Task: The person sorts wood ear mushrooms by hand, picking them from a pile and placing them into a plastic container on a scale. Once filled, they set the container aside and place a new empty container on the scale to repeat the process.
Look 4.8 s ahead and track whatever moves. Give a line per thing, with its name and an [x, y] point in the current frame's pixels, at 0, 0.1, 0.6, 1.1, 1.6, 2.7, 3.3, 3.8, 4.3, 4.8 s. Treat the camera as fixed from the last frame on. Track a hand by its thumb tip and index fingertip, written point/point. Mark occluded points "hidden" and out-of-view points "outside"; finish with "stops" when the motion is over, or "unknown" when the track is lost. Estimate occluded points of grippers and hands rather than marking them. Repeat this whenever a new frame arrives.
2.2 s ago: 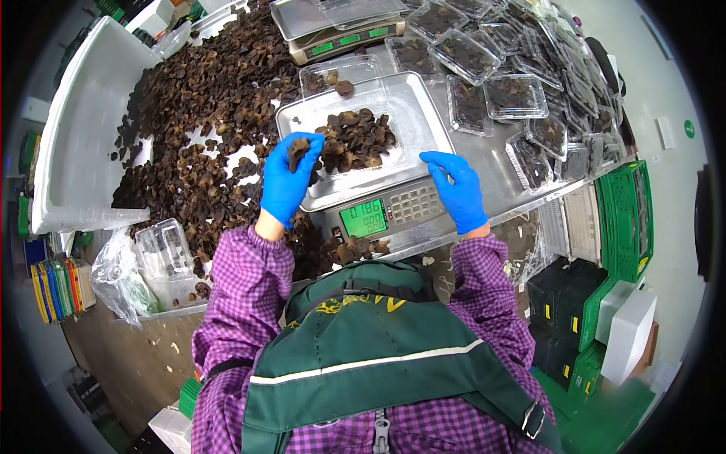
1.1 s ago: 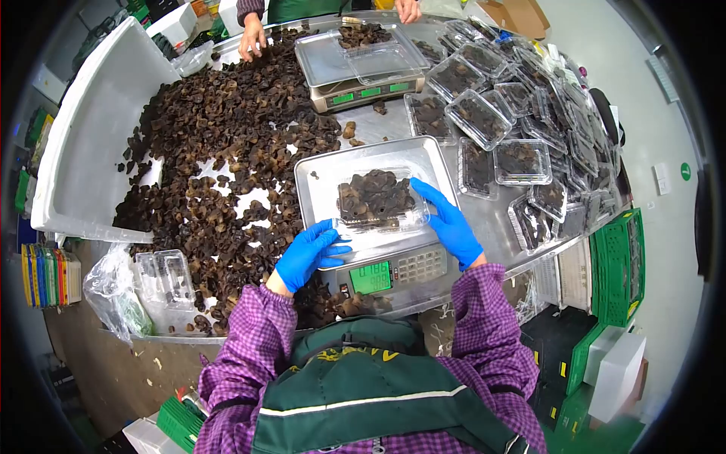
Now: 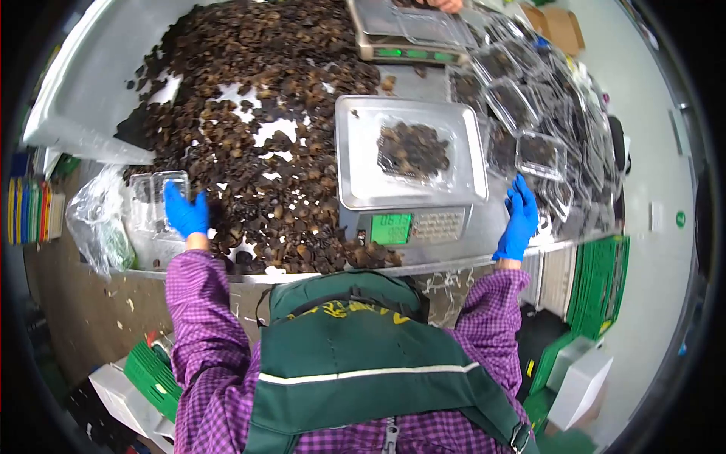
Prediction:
clear plastic clamshell container: [414, 152] [414, 152] [414, 152] [438, 161] [614, 155] hidden hidden hidden hidden hidden
clear plastic clamshell container: [159, 202] [158, 202] [162, 202] [162, 195] [143, 184] [424, 157] [404, 162] stops
handful of wood ear mushrooms: hidden hidden hidden hidden hidden [277, 157] [417, 151] [396, 165] stops
small clump of wood ear mushrooms: hidden hidden hidden hidden hidden hidden hidden hidden [280, 193] [430, 159]
left hand: [199, 192]/[170, 179] [189, 217]/[176, 207] [189, 211]/[181, 218] [192, 211]/[192, 206] [164, 177]/[155, 150] [281, 176]/[272, 152] [409, 158]/[412, 132] [342, 173]/[326, 126] [294, 193]/[285, 189] [432, 164]/[437, 133]
right hand: [517, 194]/[521, 180] [510, 197]/[515, 183] [471, 185]/[478, 176] [467, 174]/[467, 176] [615, 174]/[614, 169] [452, 171]/[459, 149] [439, 173]/[440, 150] [450, 171]/[461, 140] [450, 173]/[460, 146] [465, 187]/[478, 161]

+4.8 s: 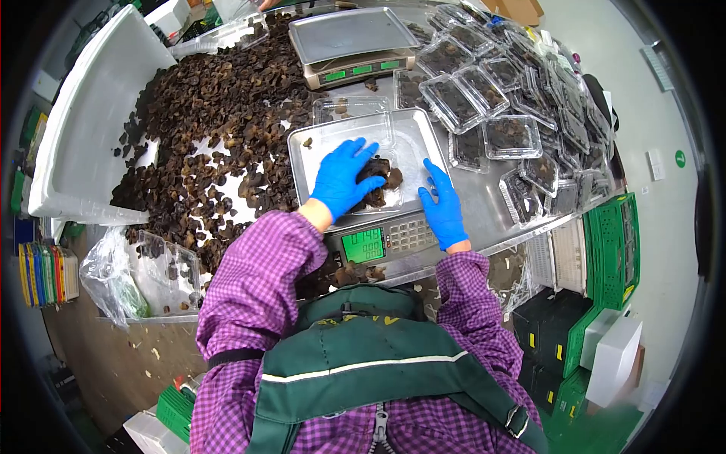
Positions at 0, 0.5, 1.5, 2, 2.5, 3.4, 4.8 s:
wood ear mushroom piece: hidden hidden [367, 165] hidden hidden [397, 167] hidden
left hand: [378, 177]/[375, 146] [282, 276]/[276, 266] [274, 228]/[267, 218] [275, 225]/[294, 216] [239, 243]/[242, 238] [262, 247]/[259, 238] [322, 205]/[318, 185]
right hand: [423, 191]/[429, 162] [417, 186]/[420, 158] [374, 175]/[373, 160] [336, 199]/[332, 188] [371, 177]/[367, 167] [401, 166]/[400, 156] [398, 198]/[396, 190]

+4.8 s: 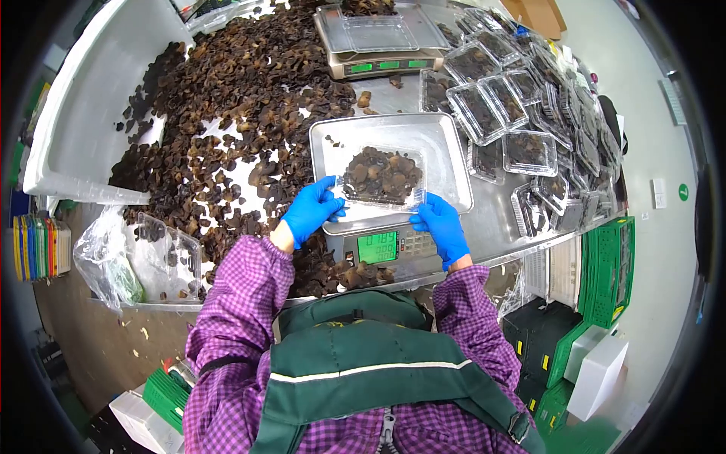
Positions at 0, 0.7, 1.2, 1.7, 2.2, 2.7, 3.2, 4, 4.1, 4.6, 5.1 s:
clear plastic clamshell container: [382, 178] [385, 170] [384, 168] [484, 139] [457, 101] stops
clear plastic clamshell container: [167, 252] [166, 251] [164, 249] [295, 134] [353, 179] stops
handful of wood ear mushrooms: [381, 177] [384, 169] [385, 168] [492, 140] hidden hidden hidden hidden hidden hidden hidden
handful of wood ear mushrooms: hidden hidden hidden hidden hidden [208, 156] [280, 111] [337, 167] [376, 180] [357, 188] [357, 188]
left hand: [343, 204]/[338, 182] [180, 248]/[156, 238] [196, 263]/[191, 258] [334, 199]/[337, 181] [280, 173]/[249, 151] [222, 161]/[187, 152] [282, 131]/[277, 95] [343, 180]/[343, 149] [370, 194]/[379, 164] [276, 230]/[257, 199] [284, 207]/[270, 188]
right hand: [420, 204]/[418, 195] [465, 196]/[465, 185] [404, 191]/[423, 183] [515, 172]/[509, 166] [486, 146]/[487, 134] [455, 139]/[447, 142] [464, 126]/[456, 123] [398, 196]/[402, 169] [397, 196]/[403, 171] [429, 215]/[434, 192] [416, 213]/[416, 192]

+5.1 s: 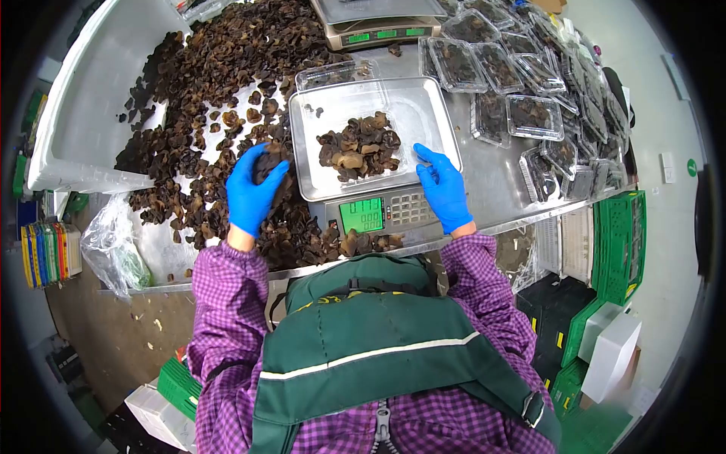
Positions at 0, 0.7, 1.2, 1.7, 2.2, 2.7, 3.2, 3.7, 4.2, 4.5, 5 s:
clear plastic clamshell container: [356, 144] [356, 144] [356, 144] [355, 145] [360, 148] [359, 138] [358, 138] [358, 138] [333, 140] [226, 156] [221, 176]
handful of wood ear mushrooms: [360, 148] [360, 148] [360, 148] [360, 148] [359, 141] [358, 136] [358, 136] [358, 136] [337, 137] [226, 156] [219, 176]
left hand: [284, 166]/[270, 149] [253, 154]/[254, 146] [218, 197]/[225, 191] [297, 112]/[290, 107] [317, 181]/[305, 153] [295, 177]/[286, 159] [233, 192]/[232, 179] [309, 161]/[295, 138] [285, 164]/[297, 150] [187, 208]/[201, 180] [190, 221]/[197, 195]
right hand: [420, 169]/[419, 148] [433, 168]/[433, 150] [415, 154]/[411, 136] [407, 164]/[407, 153] [409, 158]/[400, 157] [414, 158]/[409, 152] [472, 165]/[465, 153] [460, 195]/[456, 185] [441, 199]/[437, 186] [426, 181]/[421, 168] [381, 158]/[376, 146]

